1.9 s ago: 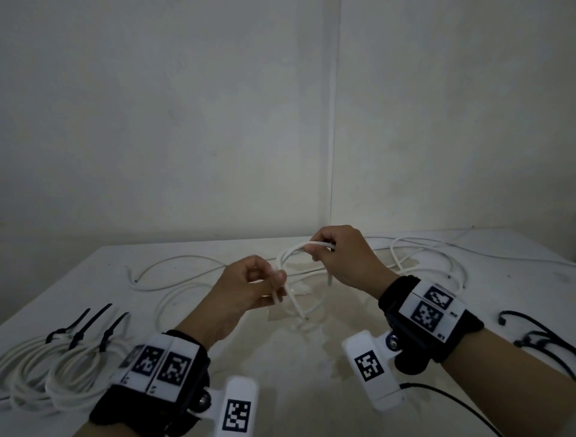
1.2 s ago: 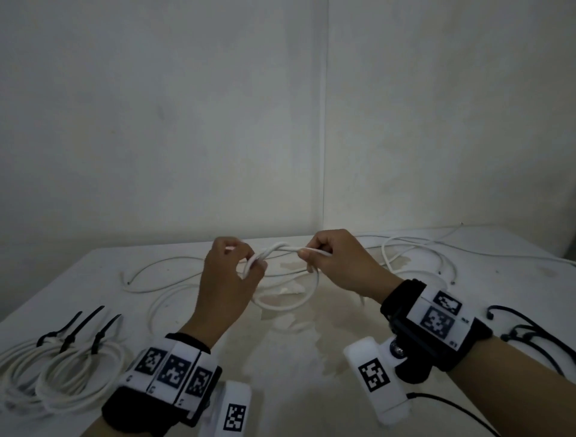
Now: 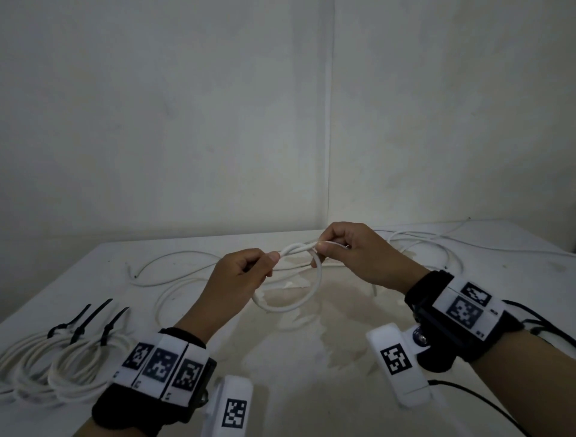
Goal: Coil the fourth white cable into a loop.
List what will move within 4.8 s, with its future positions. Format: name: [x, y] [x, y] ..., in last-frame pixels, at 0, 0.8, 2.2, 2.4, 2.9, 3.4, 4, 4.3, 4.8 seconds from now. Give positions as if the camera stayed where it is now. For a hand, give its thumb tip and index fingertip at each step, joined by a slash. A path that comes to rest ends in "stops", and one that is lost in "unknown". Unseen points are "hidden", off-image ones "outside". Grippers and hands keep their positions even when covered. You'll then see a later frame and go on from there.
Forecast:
white cable: [293, 248] [291, 239] [252, 258] [265, 241] [287, 283] [305, 274] [312, 309] [305, 310] [308, 278]
left hand: [273, 250]/[267, 278] [265, 242]/[271, 266] [249, 224]/[249, 246] [257, 234]/[266, 256] [278, 249]/[278, 270] [282, 235]/[278, 267] [287, 243]/[281, 277] [289, 250]/[282, 278] [272, 236]/[270, 260]
right hand: [315, 244]/[317, 253] [313, 235]/[316, 243] [284, 271]/[273, 277] [272, 272]/[260, 274] [277, 252]/[282, 253] [289, 234]/[294, 246] [295, 237]/[310, 255] [293, 241]/[309, 258] [315, 232]/[307, 250]

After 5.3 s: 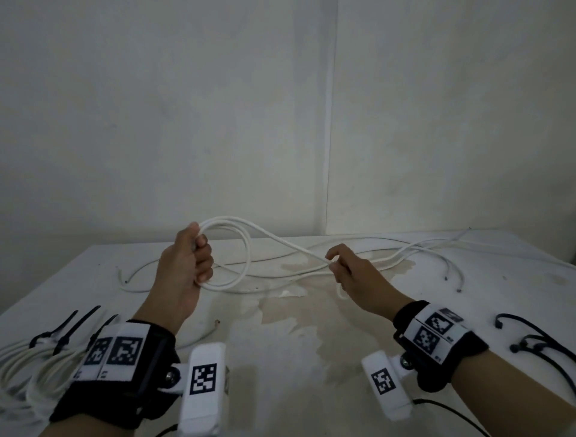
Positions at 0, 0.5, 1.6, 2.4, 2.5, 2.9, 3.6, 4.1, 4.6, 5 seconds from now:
white cable: [243, 248] [246, 237] [306, 297] [291, 232] [293, 234] [291, 237] [209, 210] [235, 232] [286, 328] [318, 313]
left hand: [196, 222]/[201, 243] [204, 214]/[210, 234] [277, 250]/[284, 285] [260, 228]/[263, 258] [262, 234]/[266, 263] [262, 241]/[265, 266] [161, 214]/[170, 234] [202, 221]/[210, 241] [271, 256]/[286, 287] [291, 265]/[282, 295]
right hand: [330, 262]/[325, 262] [298, 301]/[301, 301] [297, 240]/[302, 240] [316, 231]/[308, 251] [319, 230]/[313, 251] [316, 230]/[312, 254] [328, 256]/[318, 250] [266, 300]/[268, 302] [266, 293]/[277, 275] [298, 258]/[300, 256]

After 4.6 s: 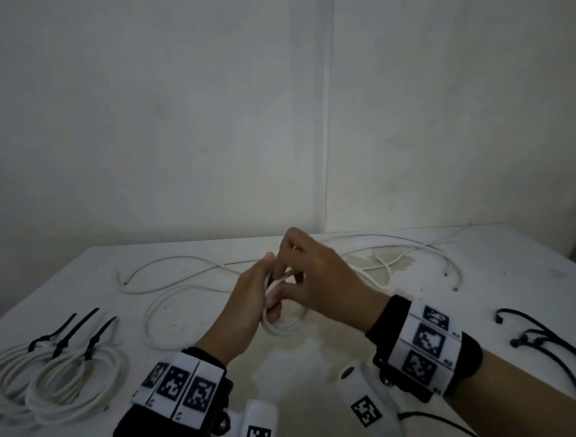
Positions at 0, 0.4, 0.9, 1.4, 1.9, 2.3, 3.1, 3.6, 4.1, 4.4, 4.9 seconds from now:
white cable: [286, 328] [319, 312] [313, 328] [313, 333] [309, 330] [246, 251] [267, 256] [313, 352] [337, 336] [321, 353] [308, 350]
left hand: [271, 255]/[286, 286] [291, 264]/[282, 294] [275, 250]/[280, 284] [284, 255]/[280, 288] [280, 251]/[270, 282] [183, 225]/[183, 256] [246, 244]/[276, 273] [294, 255]/[305, 300] [296, 272]/[300, 316] [290, 268]/[291, 307] [281, 260]/[284, 299]
right hand: [265, 293]/[276, 274] [298, 257]/[299, 255] [294, 251]/[297, 269] [289, 252]/[293, 265] [305, 246]/[303, 271] [341, 259]/[342, 269] [266, 299]/[263, 299] [292, 274]/[298, 272] [310, 267]/[309, 265] [302, 287]/[309, 293] [299, 293]/[298, 308]

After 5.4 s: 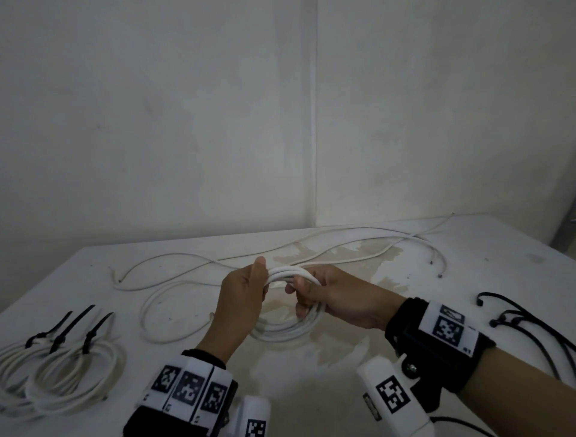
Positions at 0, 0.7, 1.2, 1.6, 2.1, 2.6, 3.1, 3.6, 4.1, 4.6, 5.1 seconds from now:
white cable: [292, 330] [302, 339] [301, 327] [299, 326] [312, 336] [306, 331] [313, 327] [320, 332] [345, 337] [409, 344] [445, 349]
left hand: [259, 255]/[264, 293] [261, 251]/[282, 296] [257, 250]/[278, 281] [249, 251]/[272, 277] [283, 249]/[300, 294] [277, 248]/[275, 282] [277, 248]/[291, 284] [288, 256]/[302, 287] [319, 252]/[323, 289] [374, 262]/[399, 294] [431, 268]/[432, 292]
right hand: [288, 275]/[283, 293] [300, 240]/[299, 280] [317, 230]/[294, 271] [320, 221]/[312, 267] [314, 232]/[325, 268] [312, 250]/[304, 270] [325, 247]/[316, 261] [325, 247]/[308, 247] [347, 251]/[332, 253] [413, 257]/[394, 258] [453, 262]/[431, 260]

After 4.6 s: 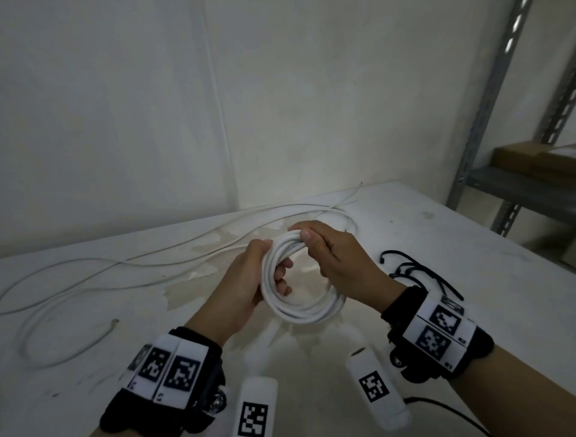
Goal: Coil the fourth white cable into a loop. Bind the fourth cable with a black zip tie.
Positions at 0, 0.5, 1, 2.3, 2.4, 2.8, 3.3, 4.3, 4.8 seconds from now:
white cable: [304, 312] [336, 310] [338, 302] [255, 301] [252, 305] [244, 308] [247, 316] [250, 320] [244, 319]
black zip tie: [421, 267] [421, 267] [421, 267] [259, 253] [256, 253] [232, 260] [232, 257] [233, 254] [238, 266]
left hand: [271, 238]/[293, 265] [323, 236]/[324, 259] [314, 237]/[317, 258] [217, 232]/[227, 244] [218, 233]/[225, 236] [199, 227]/[231, 241] [209, 224]/[239, 241] [215, 230]/[239, 266] [223, 231]/[249, 266]
right hand: [303, 228]/[288, 232] [340, 227]/[322, 229] [394, 228]/[398, 235] [266, 267]/[273, 261] [259, 262]/[267, 258] [240, 270]/[234, 273] [230, 266]/[221, 266] [233, 255]/[233, 263] [229, 247]/[232, 249]

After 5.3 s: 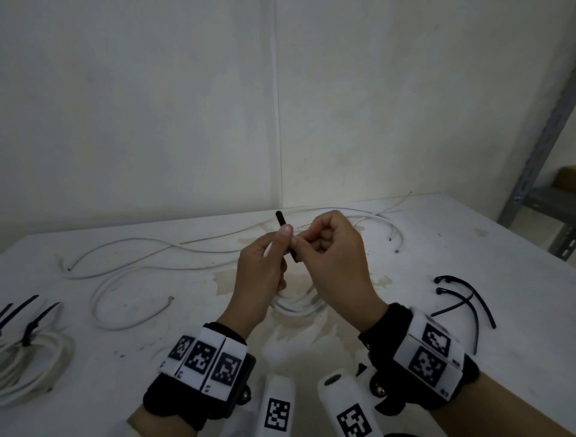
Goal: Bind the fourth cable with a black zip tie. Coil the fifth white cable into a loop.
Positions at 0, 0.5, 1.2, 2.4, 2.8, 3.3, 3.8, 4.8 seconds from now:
white cable: [297, 307] [303, 327] [316, 333] [245, 325] [181, 336] [105, 360] [33, 389] [58, 374]
black zip tie: [288, 238] [300, 262] [311, 236] [251, 237] [190, 246] [119, 267] [47, 302] [56, 322]
left hand: [286, 223]/[303, 255] [299, 240]/[309, 260] [310, 243]/[320, 260] [206, 258]/[226, 281] [137, 265]/[161, 294] [69, 300]/[80, 282] [2, 330]/[21, 332] [63, 265]/[66, 264]
right hand: [290, 234]/[305, 234] [290, 225]/[285, 237] [299, 213]/[311, 233] [252, 236]/[246, 262] [190, 244]/[184, 271] [120, 262]/[116, 294] [149, 261]/[163, 266] [207, 253]/[214, 255]

